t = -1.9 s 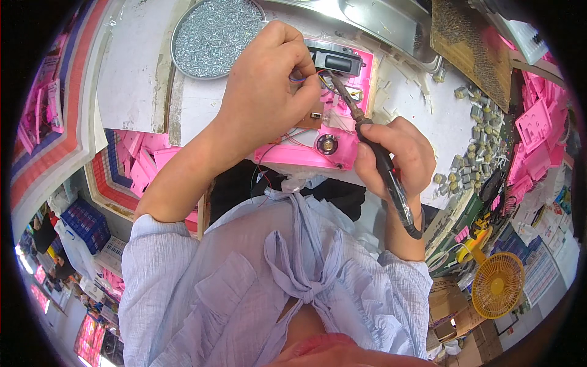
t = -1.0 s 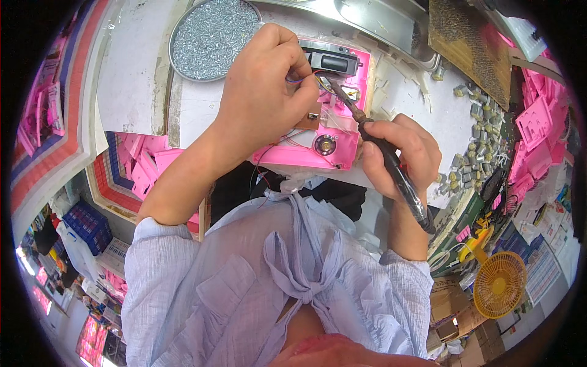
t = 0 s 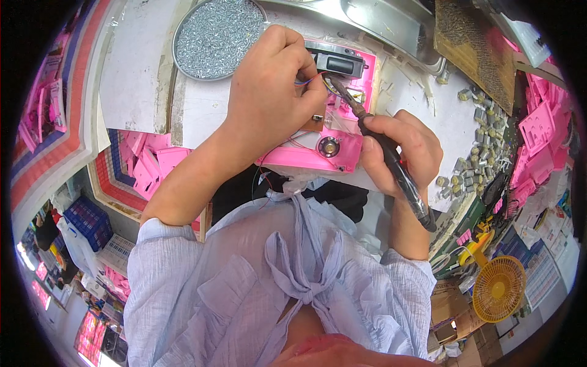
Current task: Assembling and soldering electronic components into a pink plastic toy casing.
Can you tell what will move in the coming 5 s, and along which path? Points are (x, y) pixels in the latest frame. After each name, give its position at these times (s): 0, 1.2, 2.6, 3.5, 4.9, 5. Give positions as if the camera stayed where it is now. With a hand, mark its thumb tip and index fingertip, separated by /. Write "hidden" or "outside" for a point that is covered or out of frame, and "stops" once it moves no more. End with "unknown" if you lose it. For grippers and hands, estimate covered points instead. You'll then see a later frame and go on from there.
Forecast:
black soldering iron: (381, 144) (426, 163) (406, 157) (415, 158) (384, 145) (384, 145)
left hand: (312, 80)/(305, 73) (301, 96)/(303, 77) (310, 86)/(301, 83) (311, 96)/(316, 86) unknown
right hand: (363, 134)/(369, 121) (414, 157)/(429, 144) (393, 150)/(407, 136) (402, 156)/(418, 140) (367, 135)/(373, 121) (366, 135)/(372, 123)

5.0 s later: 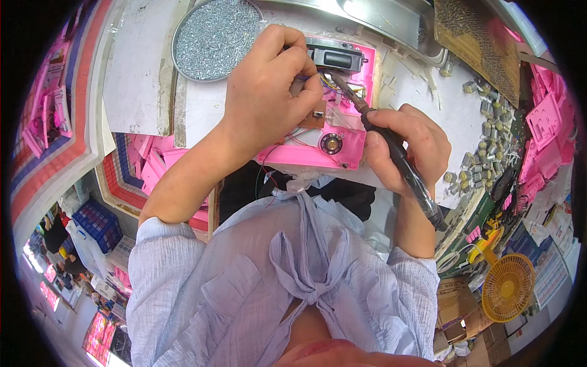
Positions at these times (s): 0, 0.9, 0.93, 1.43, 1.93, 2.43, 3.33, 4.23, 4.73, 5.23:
black soldering iron: (387, 140) (390, 143) (391, 143) (388, 141) (384, 137) (395, 147) (408, 149) (430, 137) (382, 112) (392, 136)
left hand: (313, 78)/(306, 72) (314, 78)/(307, 71) (314, 78)/(307, 71) (309, 75)/(306, 70) (312, 76)/(306, 70) (313, 76)/(307, 70) (312, 76)/(307, 65) (331, 118)/(334, 110) (333, 114)/(334, 105) (329, 116)/(333, 109)
right hand: (369, 131)/(373, 117) (371, 132)/(377, 119) (372, 133)/(378, 120) (370, 133)/(377, 118) (366, 129)/(373, 111) (378, 138)/(386, 121) (395, 143)/(409, 125) (394, 137)/(416, 112) (354, 114)/(377, 78) (365, 133)/(388, 104)

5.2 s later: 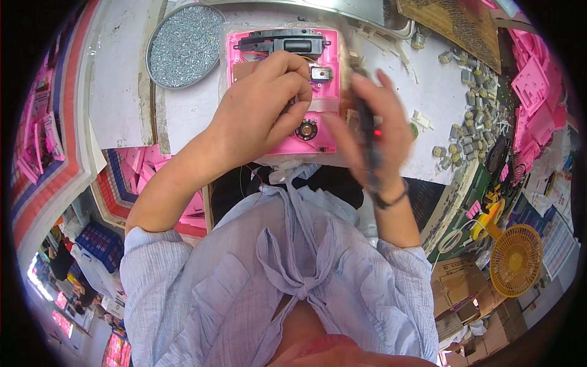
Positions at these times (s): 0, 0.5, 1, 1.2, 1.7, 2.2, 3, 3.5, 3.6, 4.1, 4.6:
black soldering iron: (364, 112) (388, 156) (380, 152) (385, 151) (393, 156) (385, 155) (385, 154) (400, 157) (400, 157) (400, 155) (407, 143)
left hand: (300, 103)/(302, 95) (293, 116)/(295, 107) (290, 116)/(293, 107) (290, 117)/(292, 108) (293, 117)/(295, 110) (297, 117)/(300, 111) (295, 120)/(303, 113) (296, 120)/(302, 112) (295, 120)/(303, 111) (291, 115)/(303, 103) (271, 69)/(268, 53)
right hand: (337, 114)/(353, 80) (375, 157)/(377, 137) (364, 157)/(367, 135) (370, 151)/(373, 131) (380, 155)/(383, 135) (369, 155)/(373, 137) (370, 153)/(372, 133) (388, 155)/(393, 136) (387, 155)/(393, 135) (390, 155)/(397, 133) (395, 141)/(405, 120)

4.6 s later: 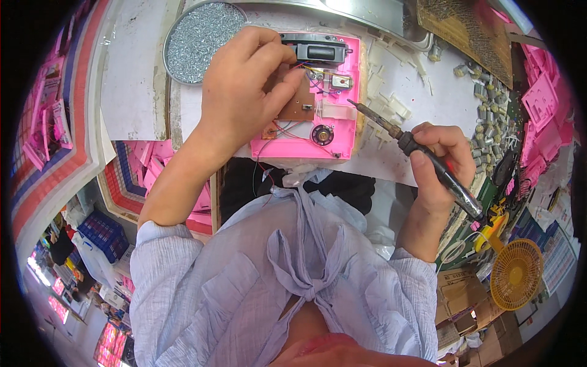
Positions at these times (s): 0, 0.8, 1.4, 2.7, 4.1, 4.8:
black soldering iron: (420, 154) (346, 91) (383, 125) (375, 120) hidden hidden
left hand: (291, 72)/(289, 56) (300, 79)/(294, 70) (295, 74)/(291, 66) (300, 75)/(290, 70) (291, 64)/(280, 61) (291, 70)/(286, 64)
right hand: (409, 151)/(420, 132) (315, 109)/(330, 73) (361, 119)/(370, 101) (355, 113)/(362, 99) (520, 209)/(516, 202) (384, 131)/(390, 119)

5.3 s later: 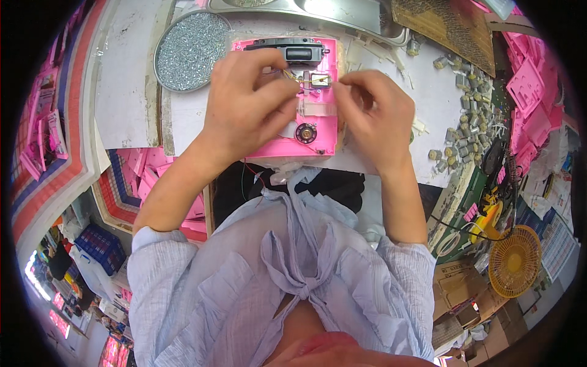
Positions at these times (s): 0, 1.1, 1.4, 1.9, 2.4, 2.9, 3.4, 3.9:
left hand: (286, 98)/(291, 83) (311, 83)/(310, 75) (318, 74)/(315, 66) (315, 75)/(308, 65) stops
right hand: (338, 89)/(347, 86) (333, 82)/(345, 85) (307, 130)/(318, 121) (307, 138)/(323, 139) (312, 139)/(319, 133) (301, 133)/(306, 124) (306, 138)/(317, 134) (300, 136)/(298, 117)

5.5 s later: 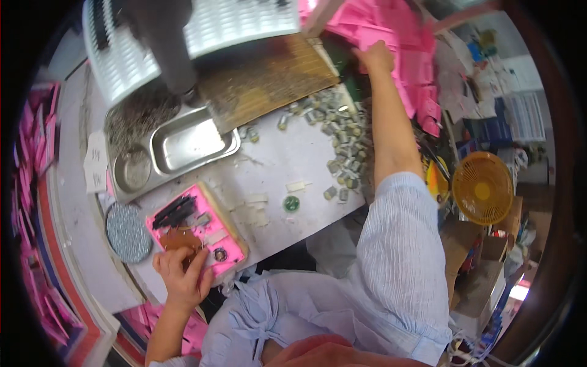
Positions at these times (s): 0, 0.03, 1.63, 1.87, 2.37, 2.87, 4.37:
pink plastic casing cover: (378, 39) (372, 37) (256, 177) (179, 250) (184, 221) (198, 232) (197, 231)
left hand: (209, 273)/(203, 254) (209, 274)/(203, 256) (169, 199)/(168, 182) (154, 255)/(150, 210) (176, 259)/(148, 235) (201, 263)/(162, 235) (213, 280)/(181, 257)
right hand: (359, 52)/(371, 47) (356, 54)/(368, 48) (289, 203)/(276, 171) (203, 227)/(188, 210) (218, 250)/(223, 190) (225, 235)/(221, 194) (240, 247)/(205, 213)

